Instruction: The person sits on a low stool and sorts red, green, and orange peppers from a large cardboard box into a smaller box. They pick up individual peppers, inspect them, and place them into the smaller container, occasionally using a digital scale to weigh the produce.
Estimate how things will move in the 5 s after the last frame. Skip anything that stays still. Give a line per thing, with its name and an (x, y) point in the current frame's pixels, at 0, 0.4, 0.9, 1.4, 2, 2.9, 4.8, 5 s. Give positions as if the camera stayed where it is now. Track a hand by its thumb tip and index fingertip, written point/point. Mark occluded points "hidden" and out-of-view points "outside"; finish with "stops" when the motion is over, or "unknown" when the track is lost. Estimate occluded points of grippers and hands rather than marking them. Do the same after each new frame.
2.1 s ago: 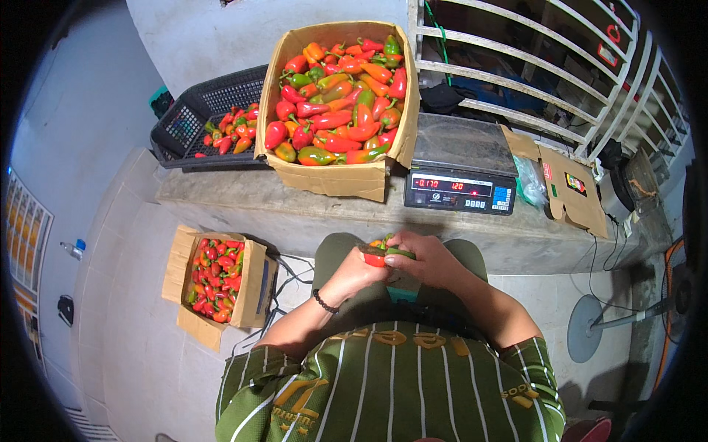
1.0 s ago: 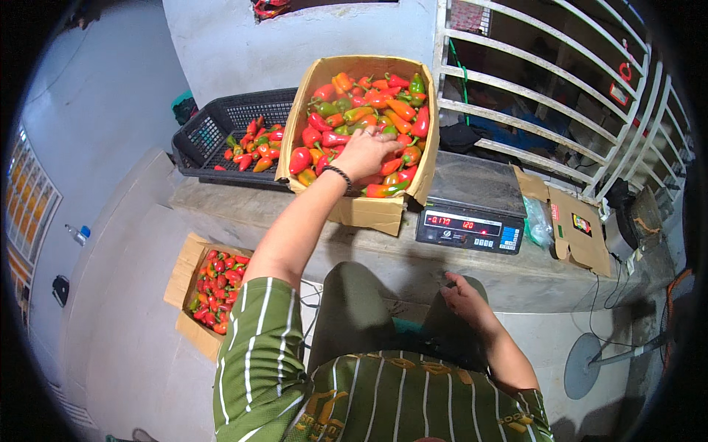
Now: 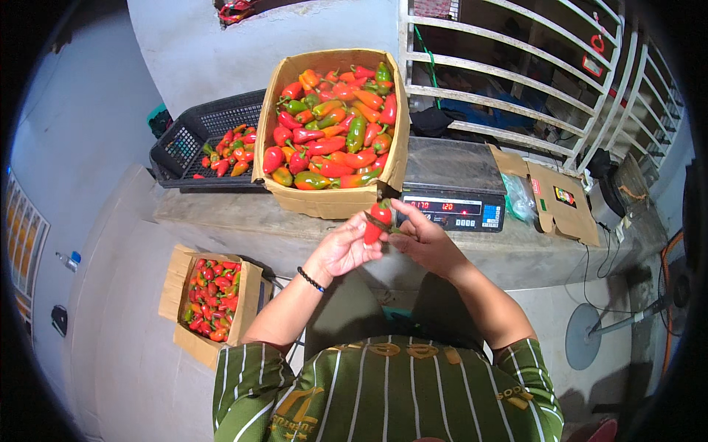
small green-handled knife: (389, 229) (381, 262) (434, 259) (432, 268) (422, 262) (381, 260) (420, 274) (422, 272)
tapered red pepper: (377, 222) (376, 262) (328, 275) (215, 125) hidden hidden hidden hidden
red-orange pepper: (332, 168) (332, 168) (332, 168) (332, 168) (349, 140) (373, 255) hidden hidden
left hand: (362, 226)/(379, 214) (390, 269)/(384, 257) (338, 288)/(336, 281) (233, 146)/(225, 133) (350, 152)/(342, 124) (380, 270)/(377, 249) (319, 164)/(328, 150) (331, 173)/(338, 158)
right hand: (393, 240)/(392, 207) (386, 272)/(385, 246) (431, 268)/(433, 252) (431, 276)/(431, 266) (425, 274)/(424, 257) (385, 273)/(386, 249) (422, 283)/(424, 267) (424, 280)/(425, 264)

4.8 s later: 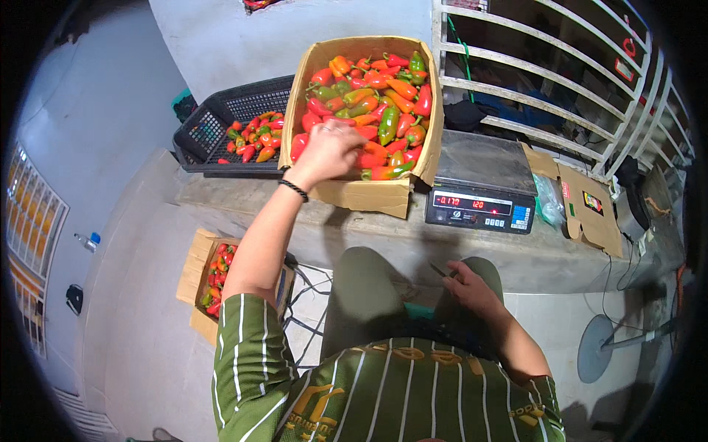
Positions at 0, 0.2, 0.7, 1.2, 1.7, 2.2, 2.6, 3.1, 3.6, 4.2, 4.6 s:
small green-handled knife: (445, 273) (447, 271) (418, 261) (434, 274) (433, 267) (412, 267) (409, 275) (403, 286) (456, 268) (450, 270) (430, 260)
orange pepper: hidden hidden (396, 218) (406, 268) (407, 262) (396, 269) (394, 268) (391, 287) (272, 216) hidden hidden
long red pepper: (357, 135) (357, 135) (357, 135) (357, 135) (357, 135) (357, 135) (357, 135) (357, 135) (357, 135) (368, 163) (373, 180)
left hand: (347, 154)/(356, 140) (359, 164)/(366, 149) (379, 220)/(390, 201) (398, 267)/(416, 257) (409, 277)/(416, 252) (409, 274)/(399, 265) (405, 274)/(397, 269) (406, 298)/(402, 288) (277, 219)/(277, 223) (353, 136)/(359, 124) (366, 178)/(358, 162)
right hand: (447, 282)/(449, 266) (449, 279)/(451, 263) (420, 275)/(430, 226) (429, 262)/(417, 253) (431, 256)/(420, 250) (413, 279)/(410, 260) (411, 287)/(408, 262) (408, 295)/(402, 272) (454, 278)/(456, 264) (452, 279)/(452, 266) (436, 270)/(437, 239)

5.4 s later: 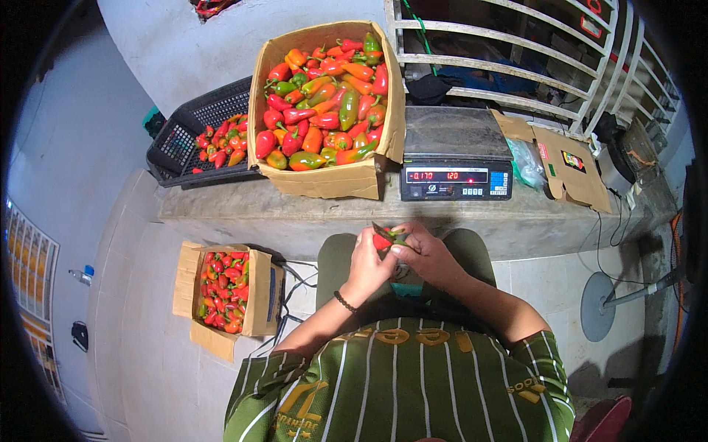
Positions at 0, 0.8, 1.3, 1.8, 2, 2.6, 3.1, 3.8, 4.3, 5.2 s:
small green-handled knife: (394, 240) (432, 252) (429, 250) (409, 239) (395, 228) (395, 249) (448, 242) (414, 236) (384, 256) (414, 257)
long red pepper: (382, 240) (321, 236) (199, 108) hidden hidden hidden hidden hidden hidden hidden
plump red pepper: (273, 118) (273, 118) (279, 110) (280, 105) (335, 174) (368, 258) (227, 182) hidden hidden hidden
round red pepper: (265, 144) (265, 144) (265, 144) (265, 144) (265, 144) (265, 144) (265, 144) (276, 160) (368, 253) (313, 261)
left hand: (390, 248)/(380, 229) (320, 248)/(328, 241) (269, 121)/(284, 102) (273, 96)/(284, 92) (319, 161)/(350, 159) (375, 276)/(379, 247) (232, 187)/(231, 183) (270, 165)/(273, 142) (377, 271)/(375, 248) (313, 255)/(317, 255)
right hand: (394, 246)/(394, 231) (434, 259)/(438, 239) (427, 257)/(431, 239) (413, 249)/(415, 219) (397, 239)/(401, 200) (400, 251)/(397, 227) (445, 253)/(448, 237) (418, 248)/(420, 217) (387, 268)/(386, 239) (414, 264)/(416, 242)

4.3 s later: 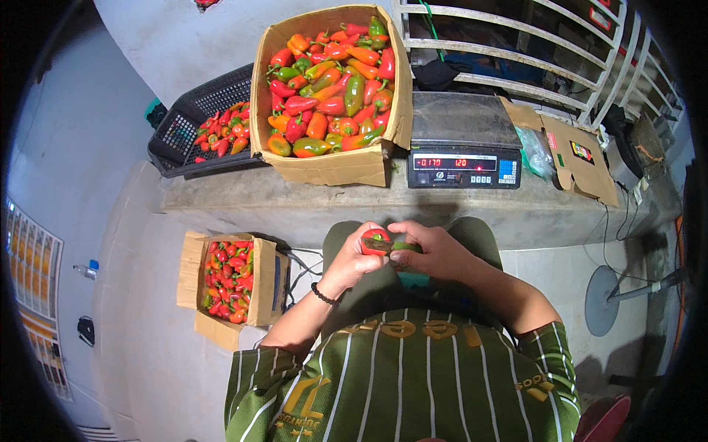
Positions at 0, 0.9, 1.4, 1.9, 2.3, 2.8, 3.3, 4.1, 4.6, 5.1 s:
small green-handled knife: (392, 245) (421, 246) (427, 242) (434, 228) (402, 235) (387, 266) (452, 244) (452, 250) (412, 232) (391, 244)
round red pepper: (375, 242) (318, 250) (203, 118) hidden hidden hidden hidden hidden hidden hidden
glossy green pepper: (354, 94) (354, 94) (354, 94) (351, 83) (373, 229) (378, 267) (315, 256) (189, 145) stops
glossy red pepper: (301, 105) (301, 105) (301, 105) (301, 105) (301, 105) (301, 105) (301, 105) (319, 141) (330, 163) (382, 250)
left hand: (384, 261)/(383, 237) (318, 243)/(322, 244) (298, 89)/(295, 79) (357, 98)/(336, 84) (373, 248)/(381, 220) (383, 284)/(391, 274) (305, 252)/(319, 246) (311, 107)/(310, 96) (308, 160)/(328, 154) (390, 263)/(386, 236)
right hand: (395, 258)/(393, 228) (422, 253)/(424, 231) (428, 251)/(430, 233) (437, 242)/(437, 219) (405, 248)/(403, 213) (395, 274)/(387, 247) (450, 253)/(449, 243) (450, 255)/(450, 245) (416, 244)/(412, 207) (394, 257)/(386, 229)

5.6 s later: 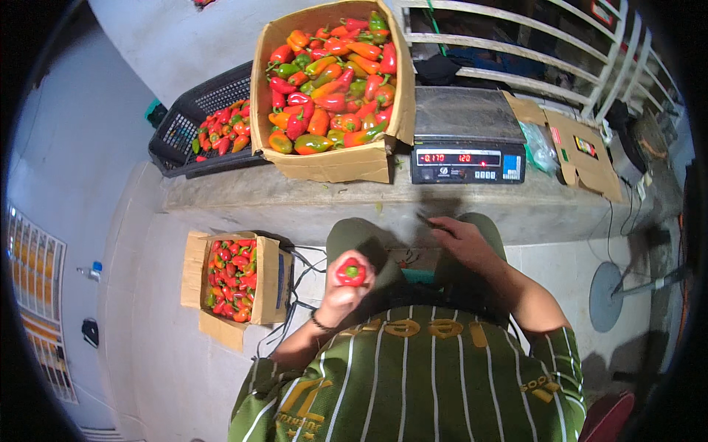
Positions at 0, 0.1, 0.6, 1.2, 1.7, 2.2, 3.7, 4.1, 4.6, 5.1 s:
small green-handled knife: (431, 224) (450, 229) (453, 239) (405, 167) (405, 217) (437, 218) (396, 232) (422, 216) (444, 240) (453, 223)
glossy red pepper: (351, 273) (339, 253) (202, 154) hidden hidden hidden hidden hidden hidden hidden
long red pepper: hidden hidden hidden (371, 175) (376, 199) (280, 163) hidden hidden hidden hidden
small orange-red pepper: hidden hidden hidden hidden hidden hidden (385, 223) (370, 266) (366, 70) (368, 74)
large red pepper: (388, 59) (388, 59) (388, 59) (388, 59) (388, 59) (388, 59) (388, 59) (388, 59) (388, 59) (368, 55)
left hand: (358, 290)/(361, 268) (346, 266)/(349, 256) (202, 154)/(205, 150) (350, 178)/(357, 170) (368, 199)/(363, 185) (262, 144)/(260, 161) (390, 245)/(395, 225) (380, 280)/(384, 271) (384, 76)/(362, 66) (367, 53)/(352, 42)
right hand: (432, 237)/(430, 223) (450, 239)/(449, 227) (457, 248)/(455, 240) (378, 190)/(381, 149) (386, 184)/(375, 195) (429, 185)/(413, 201) (400, 243)/(395, 216) (424, 231)/(423, 206) (441, 248)/(444, 231) (450, 236)/(454, 212)

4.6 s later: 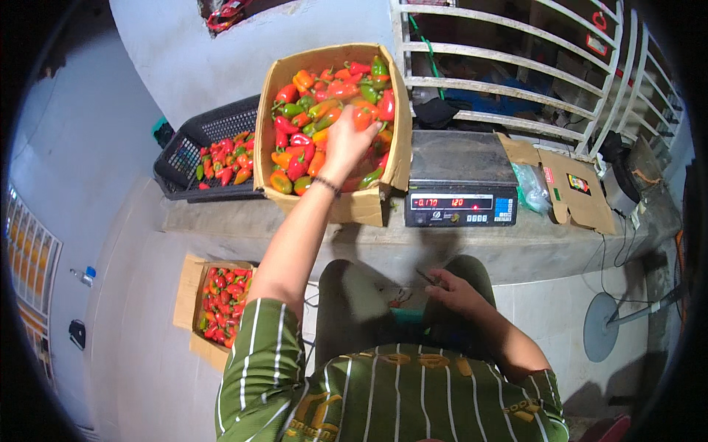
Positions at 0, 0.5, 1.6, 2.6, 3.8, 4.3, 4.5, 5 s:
small green-handled knife: (433, 282) (441, 266) (395, 288) (439, 282) (405, 254) (421, 245) stops
small orange-red pepper: (362, 117) (364, 121) (353, 297) hidden hidden hidden hidden hidden
large red pepper: (386, 106) (364, 103) (378, 292) hidden hidden hidden hidden hidden
red pepper with green patch: (328, 147) (328, 147) (328, 147) hidden (366, 242) (391, 256) (391, 259) (393, 254)
left hand: (379, 124)/(359, 113) (363, 101)/(350, 89) (375, 312)/(361, 295) (332, 145)/(333, 131) (349, 235)/(377, 234) (378, 249)/(392, 249) (386, 258)/(398, 257) (387, 254)/(395, 249)
right hand: (429, 290)/(432, 273) (437, 279)/(442, 256) (395, 295)/(391, 277) (438, 289)/(437, 279) (408, 265)/(404, 238) (400, 240)/(396, 237) (397, 238)/(398, 244) (407, 244)/(410, 246)

